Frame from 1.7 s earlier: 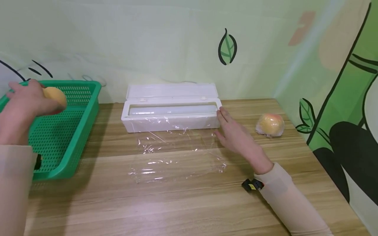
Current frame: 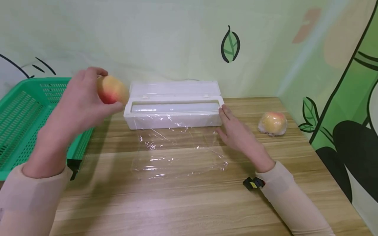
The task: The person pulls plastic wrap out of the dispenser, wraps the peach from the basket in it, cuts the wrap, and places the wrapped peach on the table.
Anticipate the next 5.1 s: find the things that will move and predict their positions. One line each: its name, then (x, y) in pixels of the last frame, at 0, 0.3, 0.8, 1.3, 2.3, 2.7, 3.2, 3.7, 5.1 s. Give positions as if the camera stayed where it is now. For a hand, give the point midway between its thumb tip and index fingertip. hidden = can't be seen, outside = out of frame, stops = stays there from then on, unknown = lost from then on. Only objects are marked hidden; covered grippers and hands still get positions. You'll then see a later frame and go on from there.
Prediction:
yellow-red peach: (112, 92) (133, 106) (166, 132) (179, 152) (182, 158) (181, 157) (181, 156) (181, 156) (179, 142)
clear plastic wrap sheet: (178, 151) (178, 151) (178, 151) (178, 151) (178, 151) (178, 151) (180, 141) (178, 141) (179, 134)
left hand: (117, 91) (136, 105) (168, 130) (182, 148) (188, 147) (184, 150) (166, 162) (153, 176) (155, 148)
right hand: (214, 119) (214, 119) (214, 119) (214, 119) (204, 128) (202, 156) (203, 167) (202, 168) (204, 150)

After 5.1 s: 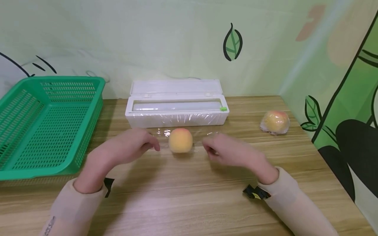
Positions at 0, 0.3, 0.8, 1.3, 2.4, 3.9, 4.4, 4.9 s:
yellow-red peach: (181, 141) (180, 133) (179, 129) (180, 127) (180, 121) (180, 115) (180, 111) (178, 109)
clear plastic wrap sheet: (181, 133) (180, 132) (179, 130) (178, 125) (178, 120) (173, 116) (176, 111) (174, 109)
left hand: (157, 148) (157, 138) (159, 131) (164, 128) (170, 119) (172, 113) (175, 112) (175, 105)
right hand: (206, 150) (204, 141) (202, 132) (200, 125) (197, 119) (179, 115) (181, 111) (177, 113)

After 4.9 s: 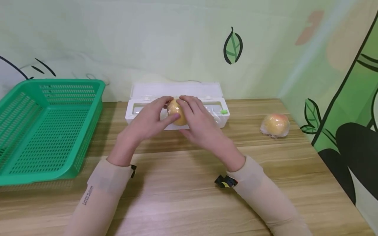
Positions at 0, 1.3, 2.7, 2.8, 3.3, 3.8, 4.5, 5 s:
yellow-red peach: (179, 112) (179, 108) (181, 101) (181, 101) (182, 103) (185, 106) (189, 111) (189, 118)
clear plastic wrap sheet: (177, 113) (172, 112) (171, 106) (170, 106) (172, 105) (175, 108) (178, 113) (177, 118)
left hand: (176, 109) (138, 112) (144, 117) (144, 117) (148, 115) (148, 115) (141, 115) (138, 116)
right hand: (177, 116) (177, 108) (179, 102) (179, 102) (180, 105) (183, 107) (187, 113) (188, 118)

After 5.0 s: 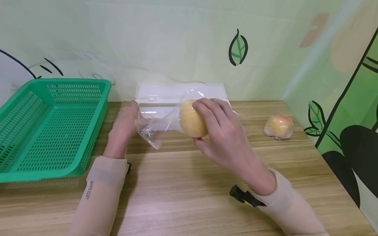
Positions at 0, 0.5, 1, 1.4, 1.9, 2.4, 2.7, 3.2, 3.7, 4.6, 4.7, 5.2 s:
yellow-red peach: (195, 119) (194, 124) (191, 143) (188, 151) (187, 150) (186, 146) (186, 141) (185, 138) (185, 135) (184, 130) (184, 129) (185, 123)
clear plastic wrap sheet: (183, 119) (183, 125) (180, 142) (179, 146) (179, 143) (179, 140) (180, 137) (178, 136) (178, 135) (177, 129) (177, 128) (177, 122)
right hand: (194, 119) (194, 125) (188, 142) (185, 147) (183, 149) (183, 145) (184, 137) (182, 131) (182, 137) (182, 128) (181, 129) (181, 126)

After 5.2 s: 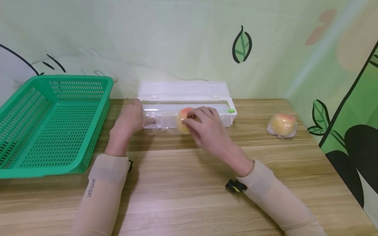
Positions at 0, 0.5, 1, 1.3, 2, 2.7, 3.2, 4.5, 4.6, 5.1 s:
yellow-red peach: (188, 121) (189, 113) (190, 108) (190, 107) (190, 106) (192, 104) (195, 106) (183, 108) (183, 108) (186, 111)
clear plastic wrap sheet: (180, 120) (180, 114) (180, 109) (180, 107) (180, 105) (181, 104) (183, 104) (174, 108) stops
right hand: (183, 123) (183, 118) (184, 114) (183, 112) (186, 106) (188, 106) (191, 106) (181, 106) (181, 107) (183, 111)

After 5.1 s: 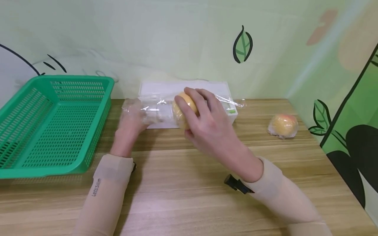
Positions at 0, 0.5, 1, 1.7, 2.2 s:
yellow-red peach: (187, 111) (190, 125) (191, 140) (189, 148) (187, 144)
clear plastic wrap sheet: (177, 110) (178, 123) (180, 136) stops
left hand: (151, 115) (142, 115) (154, 115) (149, 115) (142, 113)
right hand: (184, 111) (186, 125) (188, 135) (185, 147) (183, 141)

